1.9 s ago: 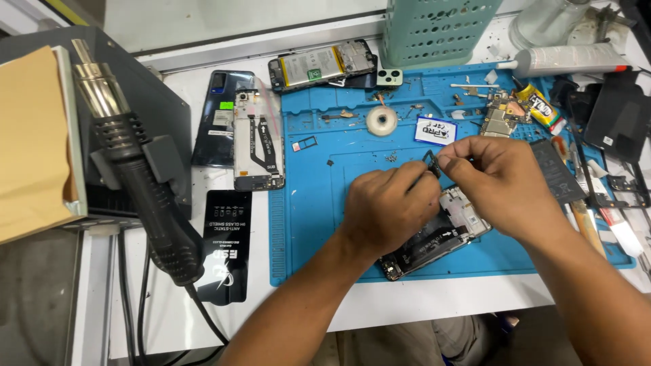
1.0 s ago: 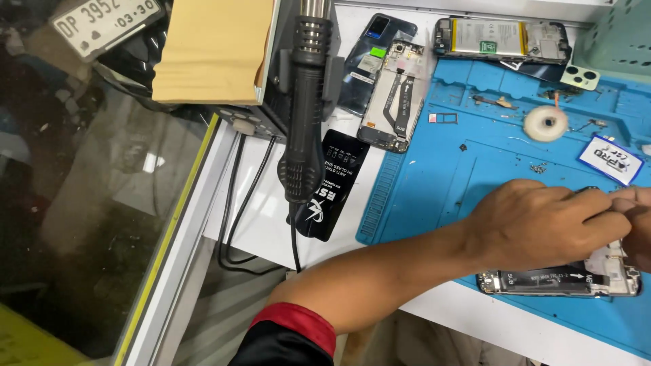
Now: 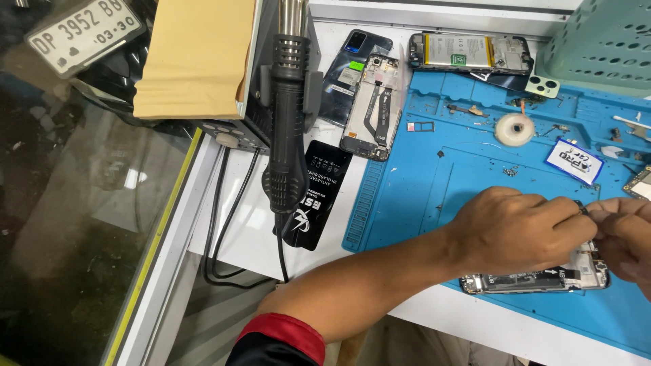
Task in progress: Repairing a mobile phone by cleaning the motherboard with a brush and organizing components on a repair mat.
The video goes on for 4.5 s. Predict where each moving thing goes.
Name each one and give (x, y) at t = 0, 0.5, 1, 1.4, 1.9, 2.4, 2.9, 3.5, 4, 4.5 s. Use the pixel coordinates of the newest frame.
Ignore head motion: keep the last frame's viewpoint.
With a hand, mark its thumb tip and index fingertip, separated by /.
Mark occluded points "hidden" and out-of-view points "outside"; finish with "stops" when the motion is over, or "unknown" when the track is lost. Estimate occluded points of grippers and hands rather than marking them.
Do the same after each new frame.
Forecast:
phone motherboard: (584, 209) (584, 225) (579, 217) (560, 211) (562, 200) (571, 207) (579, 214) (568, 206) stops
small camera module: hidden hidden (585, 219) (596, 194) (609, 166) (620, 141) stops
left hand: (556, 207)/(556, 236) (548, 230)/(553, 236) (555, 215)/(552, 236) (555, 210)/(554, 210) (562, 201)/(557, 194) (573, 205)/(574, 188) (572, 207)/(585, 192) (555, 221)/(554, 185) stops
right hand: (592, 217)/(603, 238) (602, 232)/(590, 239) (599, 221)/(598, 234) outside outside (595, 219)/(600, 214) (589, 211)/(593, 214) (574, 213)/(589, 225) (578, 217)/(595, 234) (581, 216)/(596, 234)

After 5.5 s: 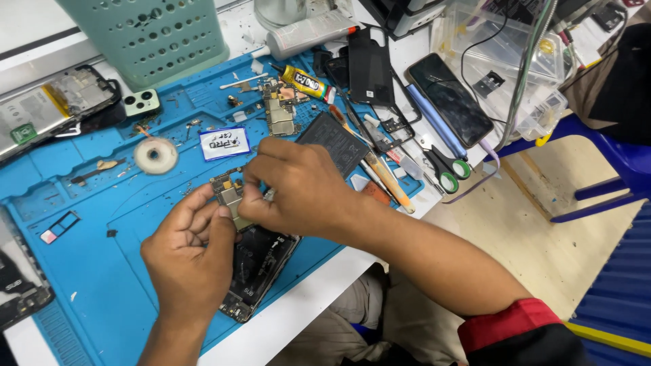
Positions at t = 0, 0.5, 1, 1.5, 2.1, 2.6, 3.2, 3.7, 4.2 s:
phone motherboard: (233, 199) (223, 191) (221, 199) (257, 202) (275, 206) (276, 206) (255, 221) (216, 223) (216, 222)
orange toothbrush: (380, 169) (380, 169) (380, 169) (380, 169) (380, 169) (380, 169) (380, 169) (381, 164) (404, 73)
left hand: (224, 211)/(208, 183) (207, 206)/(200, 178) (203, 209)/(199, 179) (244, 214)/(242, 191) (266, 226)/(263, 219) (262, 226)/(260, 224) (258, 224)/(250, 228) (225, 218)/(224, 214) (223, 215)/(223, 215)
right hand: (251, 184)/(251, 183) (262, 139)/(269, 149) (244, 85)/(240, 87) (303, 204)/(289, 171) (312, 209)/(301, 193) (313, 203)/(302, 185) (295, 229)/(288, 218) (383, 178)/(397, 176) (424, 111)/(420, 125)

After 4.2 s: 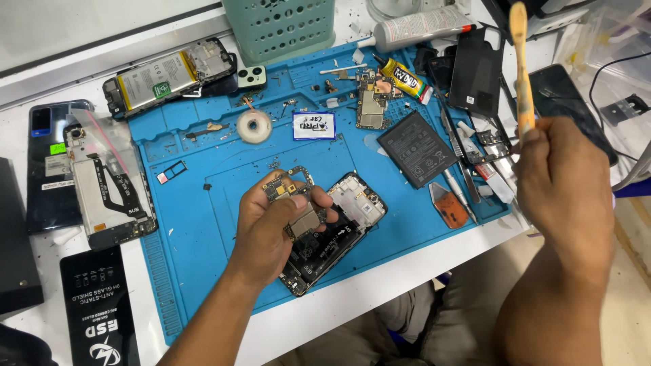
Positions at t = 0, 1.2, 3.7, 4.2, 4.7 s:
phone motherboard: (296, 202) (295, 207) (302, 201) (300, 196) (301, 190)
orange toothbrush: (524, 86) outside hidden hidden hidden
left hand: (304, 197)/(303, 197) (302, 204)/(298, 201) (312, 195)/(312, 196) (307, 188)/(307, 188) (273, 171)/(318, 184)
right hand: (538, 132)/(527, 147) (485, 8)/outside unknown

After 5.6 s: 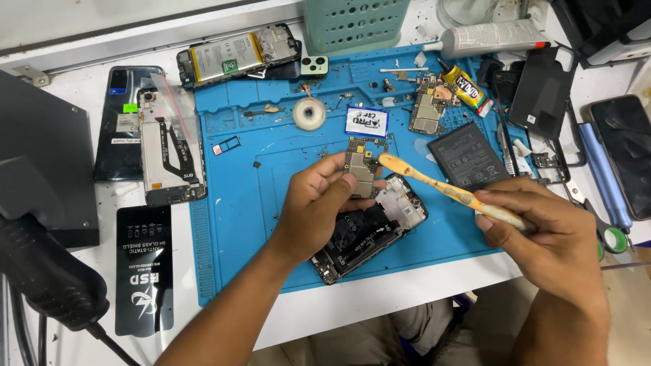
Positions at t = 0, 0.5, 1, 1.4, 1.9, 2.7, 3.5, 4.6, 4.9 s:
orange toothbrush: (455, 192) (440, 191) (428, 192) (428, 188) (431, 182) (429, 191) (433, 194) (427, 187) (418, 186)
right hand: (479, 222)/(479, 196) (464, 216)/(460, 191) (456, 217)/(447, 191) (449, 214)/(442, 192) (456, 210)/(450, 183) (456, 217)/(448, 192) (460, 221)/(453, 196) (456, 216)/(447, 190) (446, 214)/(438, 189)

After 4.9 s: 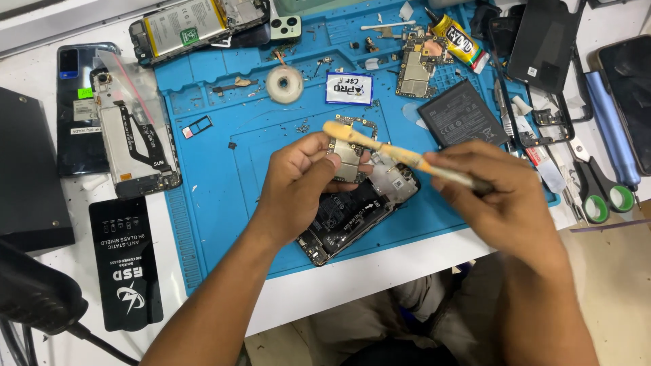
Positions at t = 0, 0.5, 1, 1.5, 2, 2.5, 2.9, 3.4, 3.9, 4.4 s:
phone motherboard: (349, 149) (349, 153) (348, 148) (344, 143) (339, 139) (341, 140) (341, 140) (325, 132) (330, 138) (332, 138)
orange toothbrush: (405, 156) (410, 146) (407, 157) (431, 150) (428, 152) (438, 150) (422, 157) (426, 154) (408, 160) (425, 150)
left hand: (338, 155)/(356, 138) (339, 155)/(360, 140) (338, 155)/(357, 133) (331, 150)/(351, 130) (329, 147)/(350, 127) (330, 147)/(349, 129) (327, 149)/(348, 129) (313, 141)/(336, 125) (317, 144)/(339, 129) (320, 145)/(342, 125)
right hand: (437, 184)/(427, 157) (438, 178)/(432, 149) (439, 188)/(428, 160) (459, 178)/(450, 152) (458, 179)/(451, 152) (465, 173)/(459, 150) (453, 184)/(444, 157) (454, 181)/(448, 154) (440, 190)/(431, 168) (453, 179)/(450, 151)

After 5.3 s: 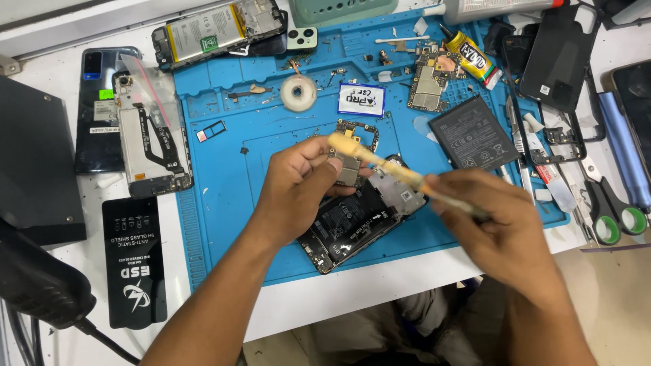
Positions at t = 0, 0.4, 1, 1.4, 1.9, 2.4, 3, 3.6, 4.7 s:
phone motherboard: (350, 151) (352, 154) (352, 159) (351, 152) (335, 138) (337, 151) (317, 154) (329, 157) (337, 157)
orange toothbrush: (407, 176) (397, 189) (414, 170) (409, 172) (400, 198) (414, 195) (421, 181) (419, 178) (407, 175)
left hand: (338, 159)/(360, 150) (348, 173)/(361, 158) (347, 175)/(359, 150) (355, 186)/(356, 136) (327, 162)/(342, 133) (329, 155)/(345, 143) (331, 164)/(341, 139) (340, 164)/(338, 140) (341, 156)/(345, 144)
right hand: (438, 208)/(429, 185) (433, 213)/(420, 189) (440, 198)/(436, 172) (435, 202)/(431, 175) (435, 218)/(416, 197) (446, 218)/(436, 195) (448, 212)/(441, 182) (449, 211)/(441, 179) (434, 214)/(428, 181)

